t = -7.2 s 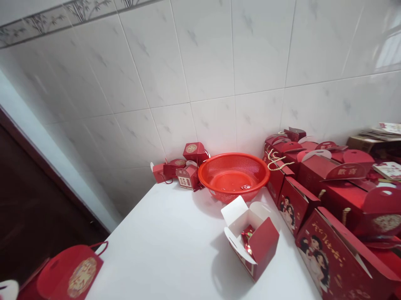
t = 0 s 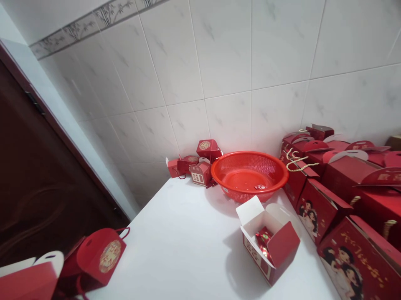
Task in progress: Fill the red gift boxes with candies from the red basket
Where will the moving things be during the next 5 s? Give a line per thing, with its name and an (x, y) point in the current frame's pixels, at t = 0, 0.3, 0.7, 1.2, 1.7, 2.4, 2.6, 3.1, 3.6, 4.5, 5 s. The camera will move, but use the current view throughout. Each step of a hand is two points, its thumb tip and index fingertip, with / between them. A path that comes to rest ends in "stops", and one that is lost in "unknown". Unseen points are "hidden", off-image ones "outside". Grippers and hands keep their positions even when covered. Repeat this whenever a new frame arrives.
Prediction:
small red gift box with square label: (268, 245) (268, 245) (273, 240) (271, 239) (265, 238) (264, 239) (263, 239) (262, 236) (261, 235) (255, 237) (259, 242)

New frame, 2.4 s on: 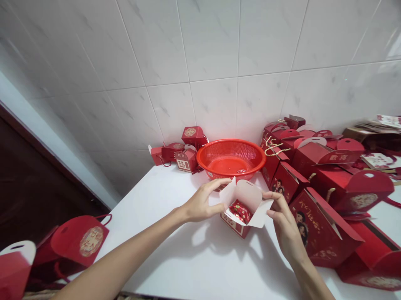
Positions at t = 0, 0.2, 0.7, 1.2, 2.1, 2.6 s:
left hand: (227, 206)/(233, 181) (229, 209)/(234, 183) (235, 214)/(238, 191) (237, 206)/(238, 191) (236, 208)/(233, 199) (235, 206)/(227, 202)

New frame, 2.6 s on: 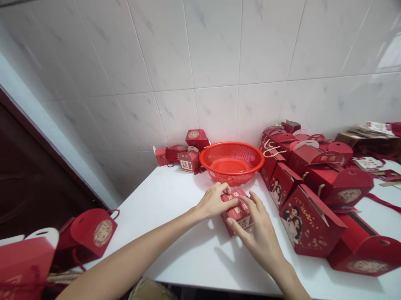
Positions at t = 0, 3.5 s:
left hand: (237, 200)/(229, 197) (215, 197)/(223, 189)
right hand: (232, 216)/(238, 197) (308, 225)/(303, 214)

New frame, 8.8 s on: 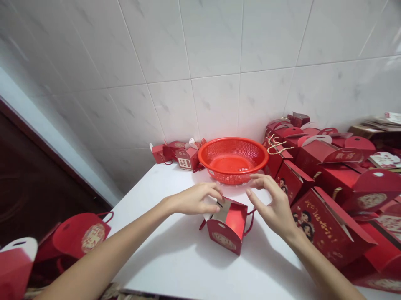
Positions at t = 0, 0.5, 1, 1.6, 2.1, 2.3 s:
red gift box with round gold emblem and cord handles: (227, 226) (223, 202) (230, 204) (228, 203) stops
left hand: (220, 210)/(224, 209) (220, 201)/(226, 179) (222, 211)/(227, 185) (222, 208)/(223, 187) (224, 205)/(224, 182) (225, 198)/(222, 180)
right hand: (249, 189)/(251, 190) (226, 205)/(215, 201) (230, 203)/(223, 204) (233, 221)/(238, 183) (234, 215)/(239, 182) (234, 213)/(241, 180)

